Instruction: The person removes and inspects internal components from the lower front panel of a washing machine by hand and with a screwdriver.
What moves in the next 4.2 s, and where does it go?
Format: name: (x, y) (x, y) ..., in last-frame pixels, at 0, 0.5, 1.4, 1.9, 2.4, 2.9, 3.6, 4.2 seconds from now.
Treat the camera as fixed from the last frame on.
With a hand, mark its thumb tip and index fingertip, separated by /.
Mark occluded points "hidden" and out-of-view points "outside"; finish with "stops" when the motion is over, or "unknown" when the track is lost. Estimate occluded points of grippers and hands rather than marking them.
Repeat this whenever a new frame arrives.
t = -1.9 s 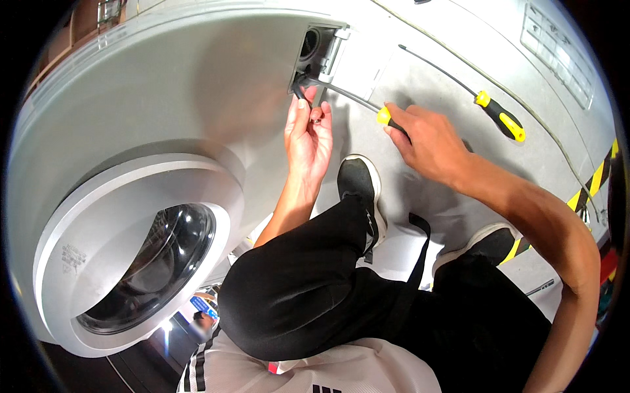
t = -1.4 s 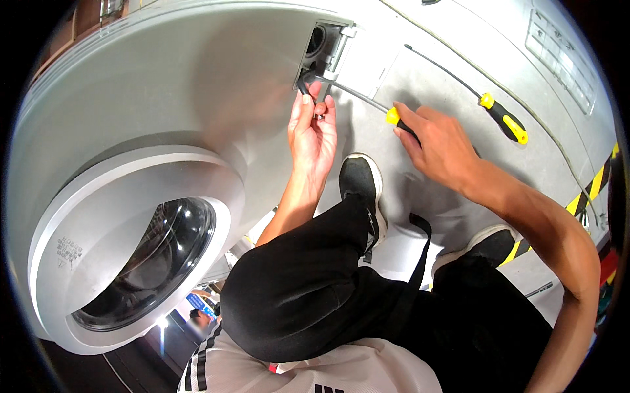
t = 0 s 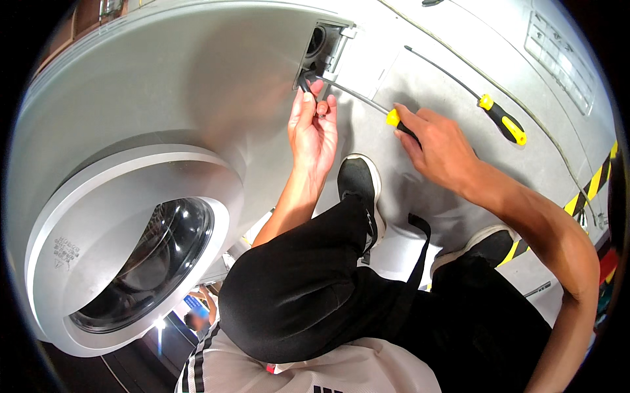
yellow and black screwdriver: (393, 118) (391, 118) (379, 119) (392, 109) (391, 117) (389, 120) (379, 121) (378, 111)
left hand: (305, 94)/(309, 84) (305, 96)/(309, 85) (311, 92)/(320, 80) (304, 100)/(309, 84) (309, 99)/(310, 81) (310, 97)/(311, 81) (315, 89)/(322, 75) (312, 90)/(318, 81)
right hand: (404, 134)/(400, 109) (402, 133)/(399, 110) (389, 133)/(389, 113) (401, 126)/(400, 110) (400, 131)/(399, 115) (393, 132)/(392, 121) (386, 136)/(386, 119) (383, 123)/(390, 116)

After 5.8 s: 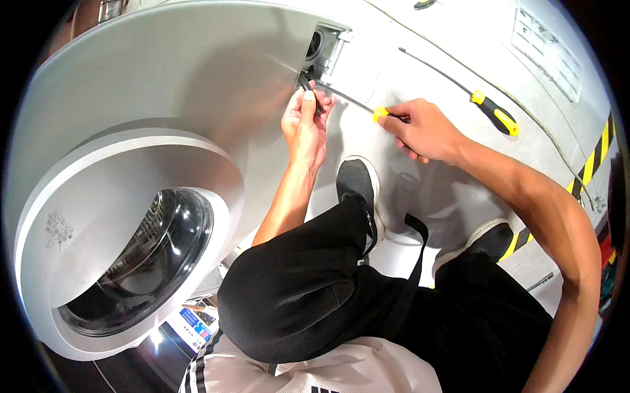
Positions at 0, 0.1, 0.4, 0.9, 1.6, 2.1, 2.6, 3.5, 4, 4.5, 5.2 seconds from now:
yellow and black screwdriver: (380, 115) (378, 115) (386, 116) (378, 113) (392, 118) (441, 124) (486, 169) (472, 194) (474, 190) (473, 189) (469, 187)
small black drain hose: (305, 84) (305, 84) (306, 86) (305, 84) (307, 83) (330, 56) (322, 60) (309, 67) stops
hinged filter access cover: (357, 66) (357, 66) (357, 66) (357, 66) (357, 66) (357, 66) (357, 66) (354, 65) (323, 59) (314, 53) (314, 53)
left hand: (309, 92)/(314, 85) (309, 92)/(314, 84) (309, 93)/(314, 84) (310, 95)/(314, 85) (316, 88)/(321, 81) (324, 52)/(329, 59) (317, 38)/(316, 30) (355, 86)/(358, 87) (326, 96)/(337, 73) (328, 68)/(327, 54) (327, 63)/(328, 54)
right hand: (384, 119)/(385, 126) (381, 120)/(382, 127) (388, 121)/(388, 129) (382, 121)/(382, 129) (398, 126)/(399, 130) (441, 126)/(443, 124) (490, 172)/(490, 170) (477, 195)/(474, 193) (480, 190)/(476, 189) (477, 191)/(474, 187) (471, 190)/(468, 180)

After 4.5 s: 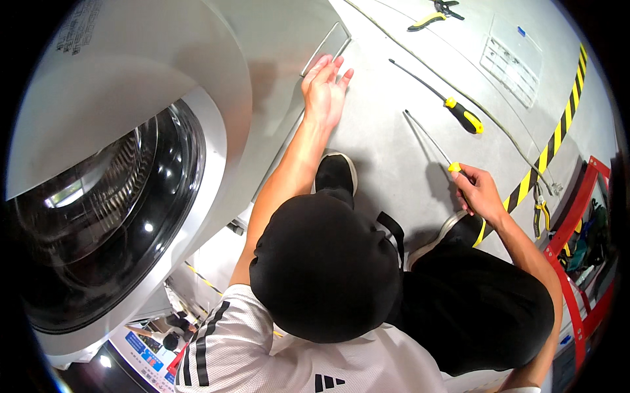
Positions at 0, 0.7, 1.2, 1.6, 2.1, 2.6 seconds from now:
yellow and black screwdriver: (454, 169) (450, 167) (456, 162) (506, 116) (505, 114) (523, 106)
hinged filter access cover: (326, 48) (325, 48) (338, 57) stops
left hand: (332, 65)/(329, 55) (331, 60)/(328, 56) (367, 91)/(362, 85) (358, 199)/(336, 200) (360, 192)/(338, 189) (350, 181)/(337, 199)
right hand: (454, 175)/(449, 175) (449, 173)/(444, 170) (453, 168)/(447, 161) (506, 137)/(508, 112) (514, 132)/(514, 116) (540, 218)/(534, 196)

